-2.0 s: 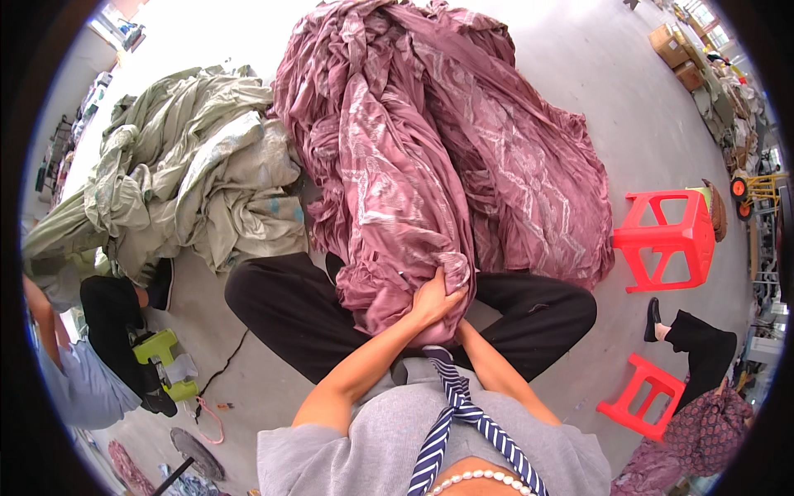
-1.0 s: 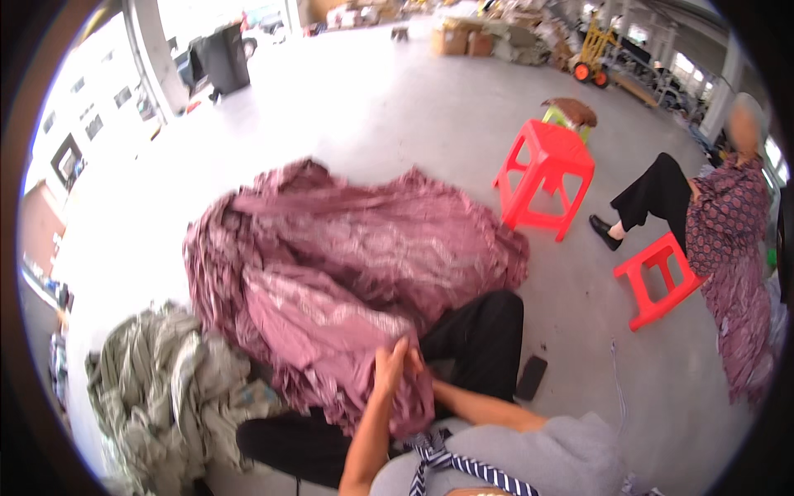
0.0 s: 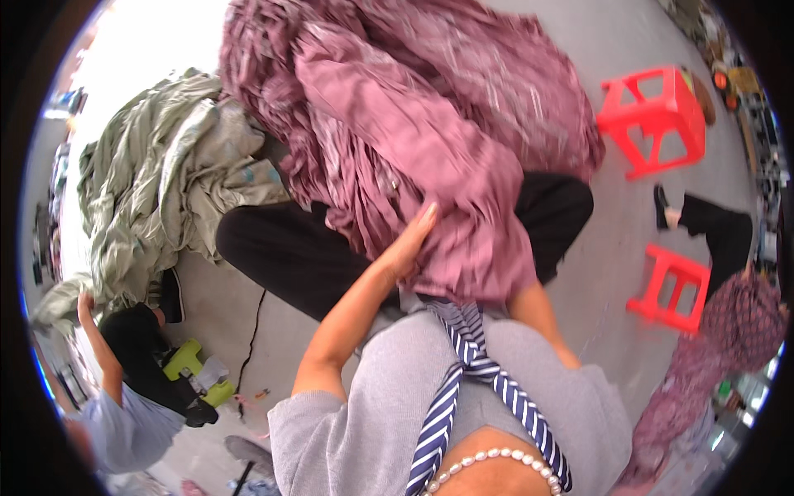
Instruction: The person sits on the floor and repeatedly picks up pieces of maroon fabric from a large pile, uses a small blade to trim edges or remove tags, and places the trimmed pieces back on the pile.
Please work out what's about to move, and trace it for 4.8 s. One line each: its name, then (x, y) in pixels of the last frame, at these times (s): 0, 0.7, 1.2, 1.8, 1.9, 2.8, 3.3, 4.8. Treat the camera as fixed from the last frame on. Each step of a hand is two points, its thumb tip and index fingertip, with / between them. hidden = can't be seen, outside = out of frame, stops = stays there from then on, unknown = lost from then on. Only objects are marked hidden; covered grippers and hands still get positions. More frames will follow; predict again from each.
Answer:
maroon patterned fabric: (403, 130) (406, 126) (406, 116) (403, 107) (407, 108) (417, 107) (422, 101) (451, 104)
orange-handled thread snips: hidden (488, 229) (445, 138) (460, 158) (462, 172) (454, 168) (482, 154) (506, 149)
left hand: (438, 209)/(445, 198) (384, 134)/(386, 119) (409, 124)/(413, 110) (408, 143)/(397, 138) (406, 144)/(395, 143) (425, 150)/(409, 151) (423, 148)/(409, 150) (437, 112)/(454, 109)
right hand: (488, 223)/(486, 212) (478, 222)/(468, 213) (445, 142)/(447, 120) (454, 155)/(464, 149) (455, 164)/(466, 152) (450, 173)/(461, 162) (453, 162)/(463, 148) (474, 159)/(482, 134)

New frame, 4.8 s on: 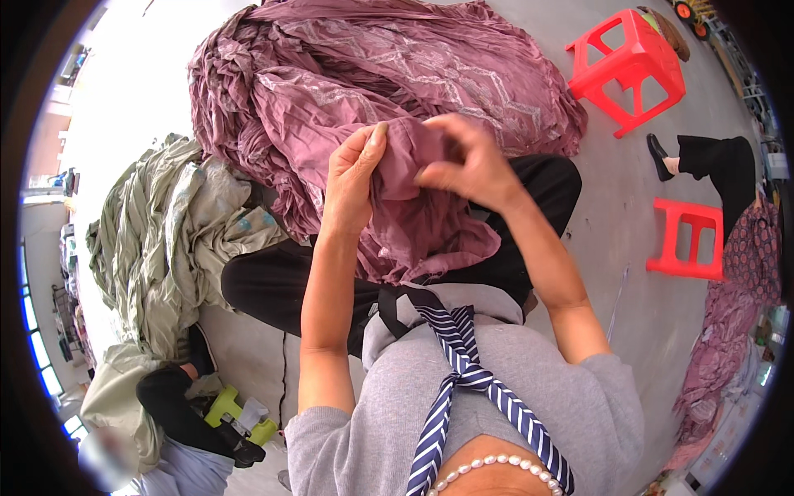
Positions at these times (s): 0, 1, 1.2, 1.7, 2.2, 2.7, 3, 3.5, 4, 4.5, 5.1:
maroon patterned fabric: (385, 124) (352, 149) (325, 160) (349, 124) (387, 144) (386, 129) (417, 146) (407, 120) (393, 127) (463, 97) (435, 106)
orange-handled thread snips: (452, 150) hidden hidden hidden hidden hidden hidden (582, 102) (582, 104) hidden hidden
left hand: (373, 136)/(390, 127) (160, 152)/(161, 120) (116, 142)/(146, 101) (116, 142)/(113, 110) (390, 268)/(400, 245) (432, 166)/(441, 134) (434, 148)/(425, 137) (353, 94)/(348, 87) (344, 64)/(342, 76) (407, 201)/(410, 182) (345, 205)/(346, 167)
right hand: (420, 171)/(425, 142) (381, 238)/(398, 192) (381, 228)/(395, 203) (460, 157)/(452, 153) (400, 118)/(398, 104) (451, 161)/(445, 142) (483, 133)/(486, 126) (561, 89)/(566, 91) (559, 96)/(565, 98) (536, 132)/(541, 129) (488, 158)/(490, 151)

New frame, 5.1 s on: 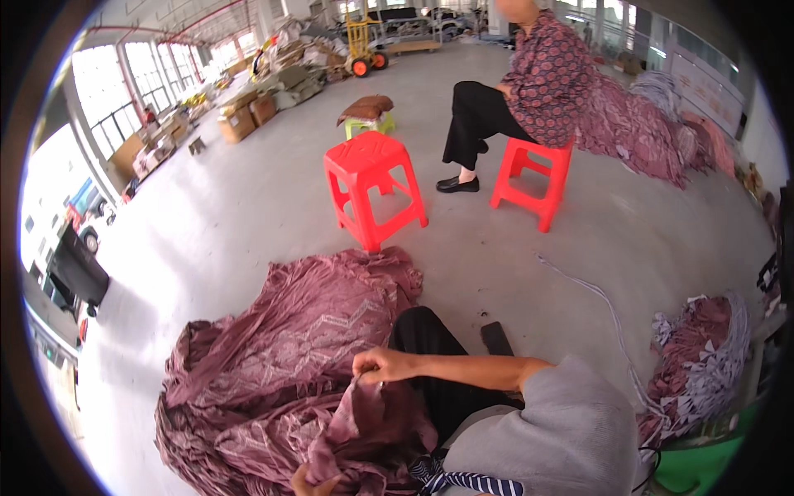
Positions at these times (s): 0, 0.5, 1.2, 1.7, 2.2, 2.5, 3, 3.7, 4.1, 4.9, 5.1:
maroon patterned fabric: (310, 391) (308, 397) (304, 380) (304, 380) (304, 380) (304, 380) (304, 384) (304, 398) (300, 401) stops
orange-handled thread snips: hidden hidden (401, 284) hidden hidden hidden hidden hidden (344, 393) (345, 385) (345, 400)
left hand: (339, 477)/(316, 459) (318, 461)/(301, 451) (346, 452)/(338, 450) (398, 448)/(389, 430) (397, 454)/(390, 441) (387, 454)/(374, 443) (382, 463)/(371, 459) (374, 467)/(359, 465) (405, 433)/(373, 428) (360, 455)/(346, 447) (333, 465)/(326, 462)
right hand: (362, 382)/(360, 377) (370, 426)/(356, 411) (394, 286)/(396, 295) (396, 299)/(405, 306) (398, 295)/(403, 305) (373, 347)/(381, 353) (401, 436)/(401, 431) (393, 411)/(400, 411) (346, 413)/(347, 412) (342, 403)/(353, 406) (346, 417)/(355, 415)

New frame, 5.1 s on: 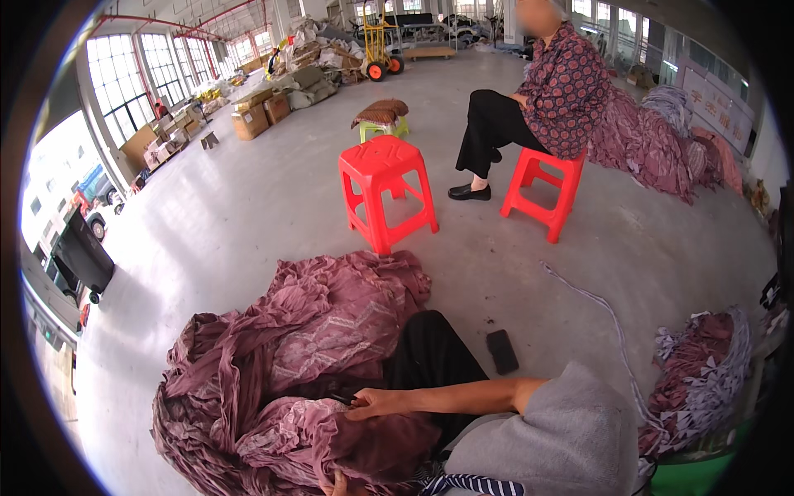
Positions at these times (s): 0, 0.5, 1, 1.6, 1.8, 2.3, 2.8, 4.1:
maroon patterned fabric: (304, 403) (302, 403) (301, 403) (293, 420) (286, 415) (285, 421) (284, 416) (305, 426)
orange-handled thread snips: (349, 402) hidden hidden (346, 337) (348, 345) (359, 348) (352, 392) (438, 291)
left hand: (333, 467)/(326, 464) (345, 471)/(332, 462) (325, 479)/(314, 472) (290, 417)/(292, 409) (319, 414)/(306, 398) (327, 408)/(309, 393) (318, 401)/(312, 399) (291, 421)/(290, 424)
right hand: (349, 419)/(357, 417) (353, 410)/(350, 405) (341, 408)/(338, 404) (334, 354)/(335, 357) (333, 364)/(334, 366) (346, 369)/(345, 372) (345, 392)/(338, 381) (421, 300)/(422, 297)

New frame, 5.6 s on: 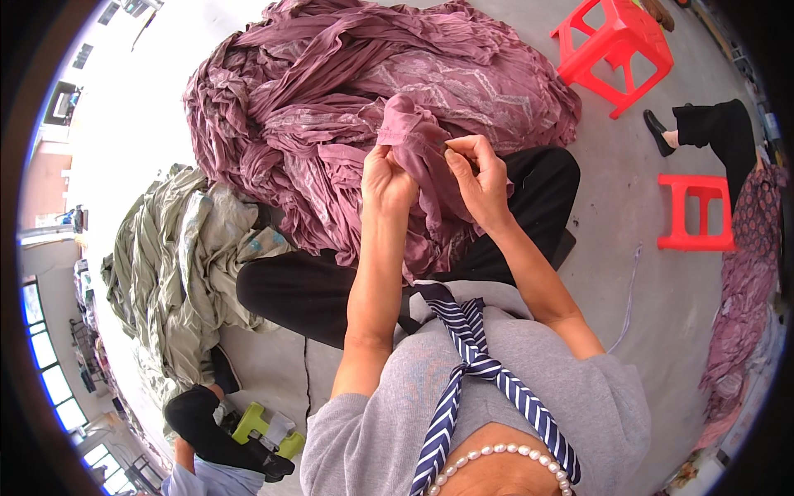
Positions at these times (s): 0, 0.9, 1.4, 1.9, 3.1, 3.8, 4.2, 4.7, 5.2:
maroon patterned fabric: (378, 124) (381, 122) (390, 132) (382, 146) (387, 133) (416, 94) (419, 93) (408, 100) (387, 123)
orange-handled thread snips: (473, 162) (449, 160) (490, 109) (507, 55) (493, 57) hidden hidden hidden (590, 76)
left hand: (385, 129)/(401, 114) (381, 126)/(391, 115) (376, 129)/(367, 121) (486, 183)/(446, 139) (387, 143)/(380, 129) (404, 160)/(408, 135) (432, 151)/(441, 134) (402, 154)/(394, 142) (419, 175)/(414, 166)
right hand: (445, 153)/(451, 148) (433, 161)/(444, 134) (473, 120)/(475, 136) (458, 56)/(448, 63) (472, 65)/(471, 59) (516, 93)/(515, 88) (453, 141)/(451, 106) (514, 74)/(515, 82) (569, 66)/(569, 73)

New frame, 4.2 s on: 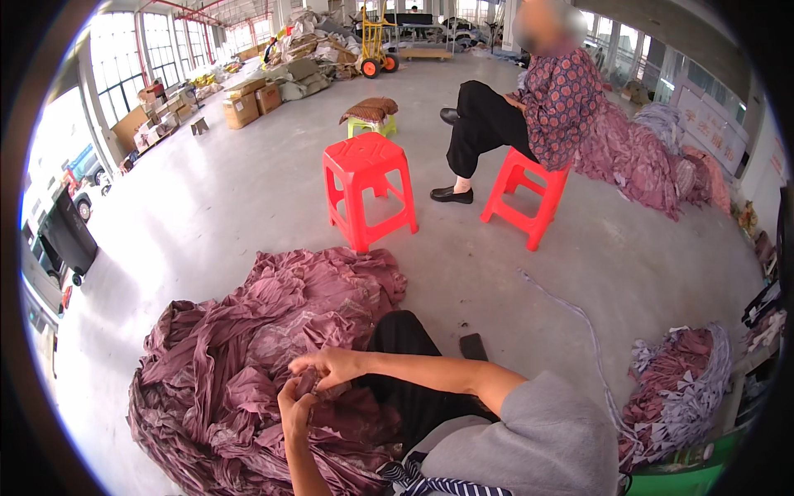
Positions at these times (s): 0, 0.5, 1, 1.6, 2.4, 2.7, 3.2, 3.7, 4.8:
maroon patterned fabric: (273, 372) (273, 379) (275, 402) (272, 412) (277, 410) (278, 408) (267, 408) (266, 402) (265, 401)
orange-handled thread snips: hidden hidden (346, 259) (337, 262) (323, 266) (325, 243) (306, 371) (310, 334) (315, 373)
left hand: (312, 399)/(307, 384) (305, 410)/(295, 406) (322, 416)/(315, 413) (282, 393)/(292, 392) (300, 410)/(298, 411) (296, 424)/(291, 419) (317, 402)/(310, 397) (318, 397)/(311, 384) (301, 394)/(301, 381)
right hand: (317, 383)/(296, 364) (304, 317)/(310, 319) (331, 269)/(336, 272) (326, 316)/(319, 306) (313, 282)/(316, 284) (310, 257)/(315, 261) (300, 386)/(304, 382) (300, 348)/(312, 347) (318, 379)/(314, 366)

